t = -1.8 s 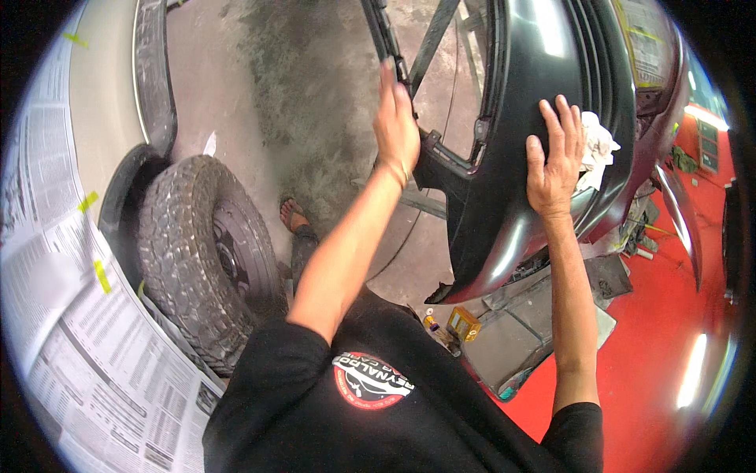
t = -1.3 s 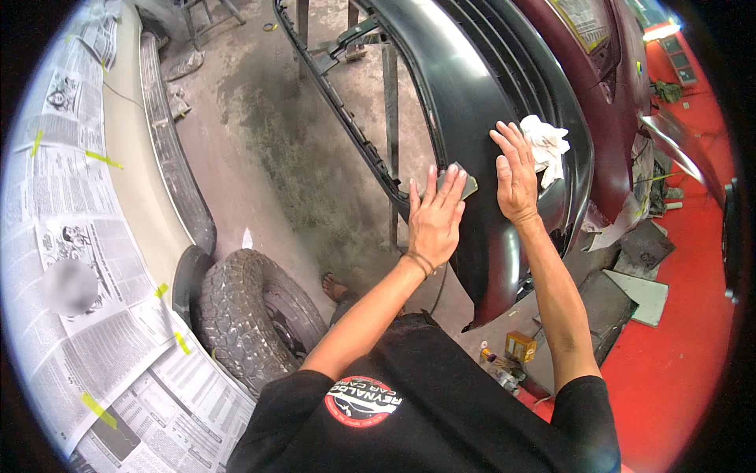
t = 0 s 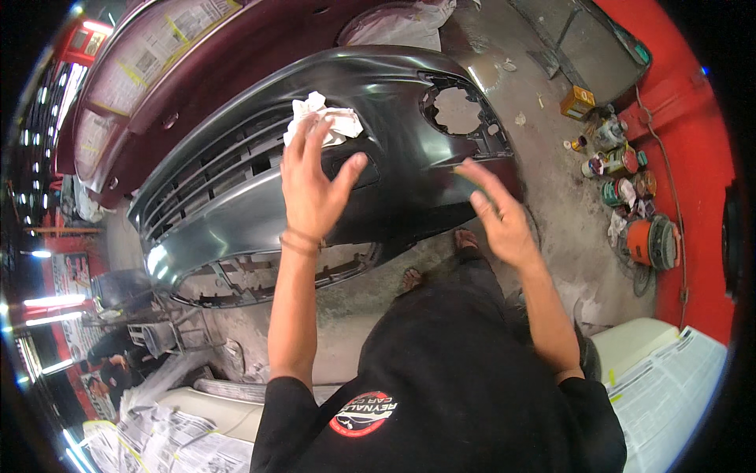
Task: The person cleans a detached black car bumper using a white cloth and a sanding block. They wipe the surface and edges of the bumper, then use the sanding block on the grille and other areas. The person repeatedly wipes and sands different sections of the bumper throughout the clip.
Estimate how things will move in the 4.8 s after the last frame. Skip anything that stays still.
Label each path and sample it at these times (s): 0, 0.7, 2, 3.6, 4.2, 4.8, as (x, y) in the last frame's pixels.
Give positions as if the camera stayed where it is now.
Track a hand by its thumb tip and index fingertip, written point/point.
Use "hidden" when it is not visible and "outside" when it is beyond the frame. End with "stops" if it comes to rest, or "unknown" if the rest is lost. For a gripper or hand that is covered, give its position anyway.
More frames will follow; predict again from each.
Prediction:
white cloth: (326, 121) (326, 121) (241, 153) (251, 137) (245, 152) (245, 152)
gray and yellow sanding block: (470, 175) (387, 93) (315, 68) hidden hidden hidden
black car bumper: (313, 177) (313, 177) (313, 177) (277, 171) (282, 182) (291, 190)
left hand: (362, 159)/(335, 122) (262, 171)/(245, 160) (257, 153)/(245, 157) (263, 143)/(250, 147) (260, 152)/(242, 157) (260, 161)/(239, 162)
right hand: (474, 195)/(465, 166) (397, 123)/(381, 103) (340, 80)/(314, 77) (440, 59)/(439, 50) (444, 65)/(437, 55) (430, 56)/(425, 64)

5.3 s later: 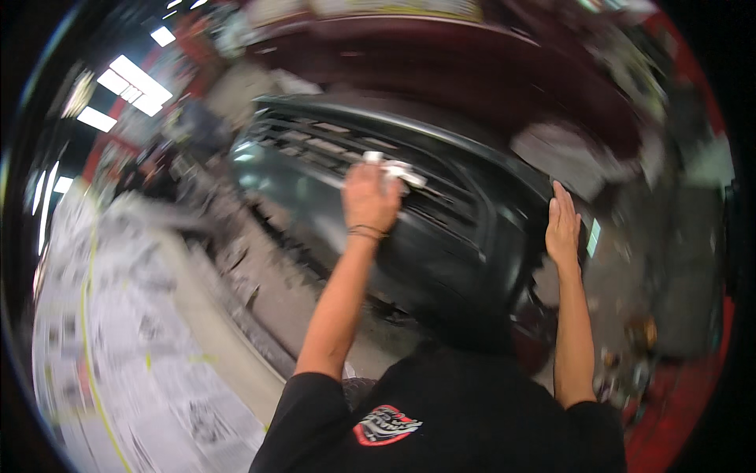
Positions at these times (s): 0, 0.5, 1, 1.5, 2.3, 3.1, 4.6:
white cloth: (396, 171) (382, 184) (391, 179) stops
gray and yellow sanding block: hidden hidden (571, 296) (563, 315) (569, 246) (571, 252) hidden
left hand: (394, 181)/(379, 162) (425, 190)/(416, 158) (478, 216)/(451, 172) (468, 215)/(439, 172) (466, 210)/(442, 167) (462, 212)/(436, 169) (459, 191)/(435, 152)
right hand: (555, 201)/(555, 186) (551, 222)/(557, 206) (560, 309)/(569, 289) (550, 326)/(560, 305) (571, 251)/(566, 242) (571, 254)/(566, 246) (548, 344)/(545, 342)

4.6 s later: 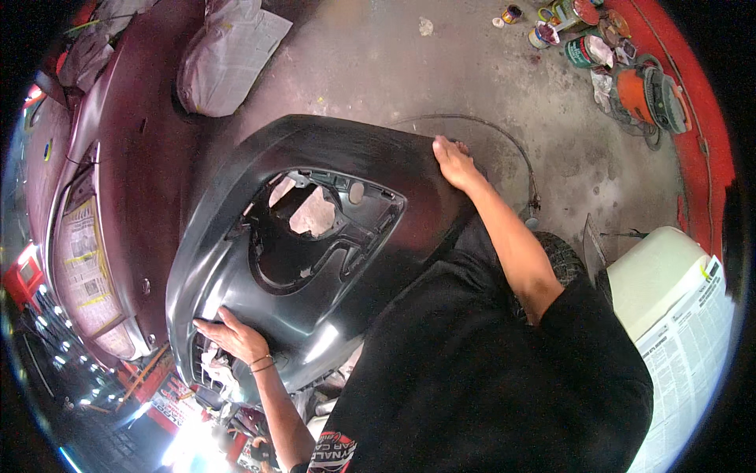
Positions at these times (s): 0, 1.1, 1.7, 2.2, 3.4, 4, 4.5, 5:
gray and yellow sanding block: hidden (421, 199) (417, 161) (436, 147) (243, 180) (223, 232) (229, 209) (212, 237)
right hand: (435, 148)/(438, 139) (421, 232)/(410, 195) (408, 190)/(404, 164) (420, 161)/(418, 149) (273, 208)/(249, 185) (255, 246)/(226, 230) (256, 223)/(231, 204) (245, 233)/(215, 238)

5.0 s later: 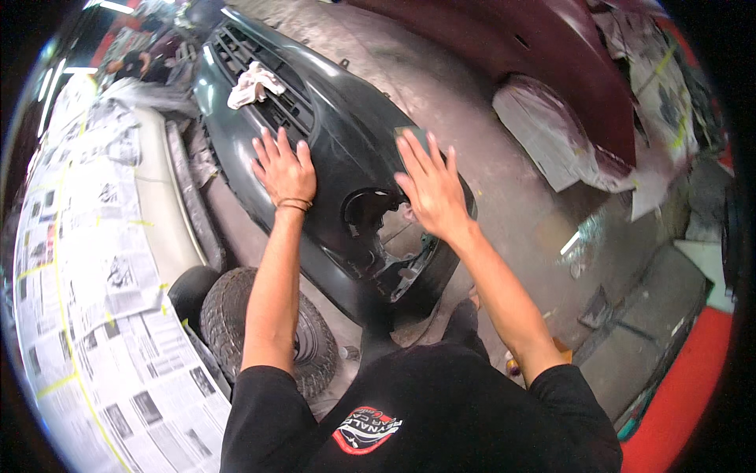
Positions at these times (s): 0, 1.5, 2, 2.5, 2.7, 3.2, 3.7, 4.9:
gray and yellow sanding block: (411, 141) (376, 145) (390, 142) (355, 94) (357, 101) (334, 75) (321, 58) (306, 219)
left hand: (304, 142)/(279, 126) (369, 132)/(360, 112) (421, 141)/(384, 137) (390, 86)/(348, 93) (391, 95)/(350, 99) (361, 69)/(325, 73) (335, 49)/(309, 57) (330, 189)/(307, 215)
right hand: (406, 179)/(409, 143) (344, 106)/(353, 127) (233, 57)/(238, 63) (239, 41)/(239, 46) (236, 43)/(236, 49) (236, 32)/(235, 48) (235, 37)/(236, 50) (240, 57)/(239, 59)

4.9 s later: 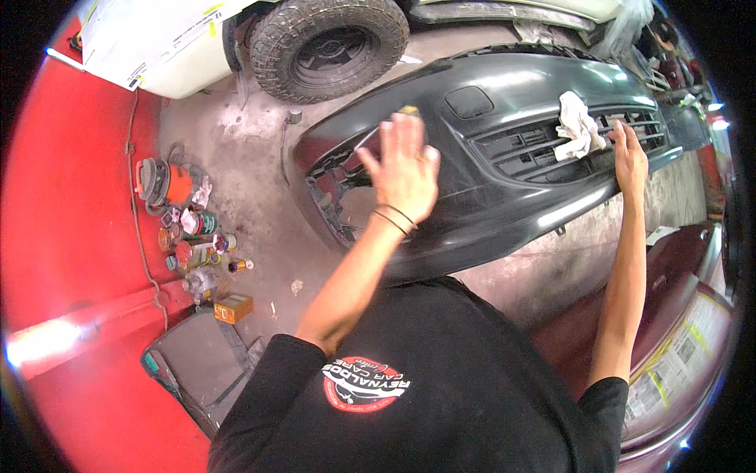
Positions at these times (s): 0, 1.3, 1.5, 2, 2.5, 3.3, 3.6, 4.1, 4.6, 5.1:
gray and yellow sanding block: (406, 119) (364, 146) (409, 127) (370, 134) (384, 120) (443, 138) (439, 216) (565, 188) (634, 198) (668, 128)
black car bumper: (502, 160) (502, 160) (502, 160) (502, 160) (502, 160) (502, 160) (502, 160) (501, 129) (473, 123) (473, 123)
left hand: (430, 153)/(411, 121) (394, 168)/(371, 145) (424, 157)/(407, 124) (379, 165)/(376, 131) (395, 154)/(390, 116) (444, 184)/(451, 142) (430, 255)/(448, 219) (552, 182)/(556, 171) (619, 254)/(643, 223) (572, 131)/(571, 116)
right hand: (618, 124)/(617, 121) (619, 122)/(620, 121) (620, 127)/(621, 124) (619, 128)/(621, 124) (618, 135)/(622, 133) (616, 129)/(615, 130) (618, 127)/(615, 130) (605, 135)/(600, 123) (646, 188)/(631, 170) (665, 113)/(659, 112)

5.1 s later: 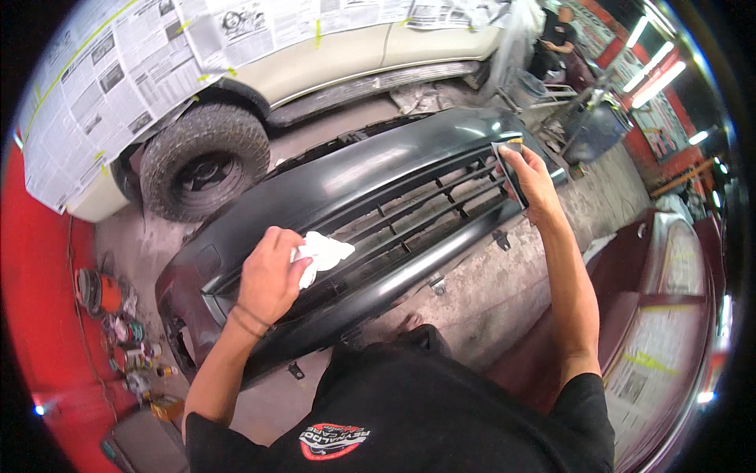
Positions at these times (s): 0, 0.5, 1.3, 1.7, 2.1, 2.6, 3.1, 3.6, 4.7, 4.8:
white cloth: (319, 254) (234, 353) (183, 350) (198, 343) (202, 345) (251, 285) (240, 286) (266, 276) (263, 284) (269, 281)
gray and yellow sanding block: (510, 170) (417, 162) (375, 180) (260, 242) (215, 273) (376, 168) (474, 136) (277, 211) (429, 151) (386, 165)
left hand: (304, 261)/(296, 245) (231, 367)/(225, 369) (181, 361)/(192, 374) (194, 353)/(196, 364) (196, 351)/(197, 362) (238, 292)/(225, 310) (233, 294)/(218, 314) (255, 281)/(237, 299) (252, 287)/(236, 306) (259, 283)/(242, 302)
right hand: (499, 151)/(493, 155) (415, 176)/(410, 152) (372, 193)/(366, 183) (259, 254)/(251, 242) (217, 280)/(204, 271) (374, 182)/(366, 169) (468, 145)/(466, 134) (282, 231)/(260, 212) (432, 165)/(419, 147) (393, 183)/(378, 163)

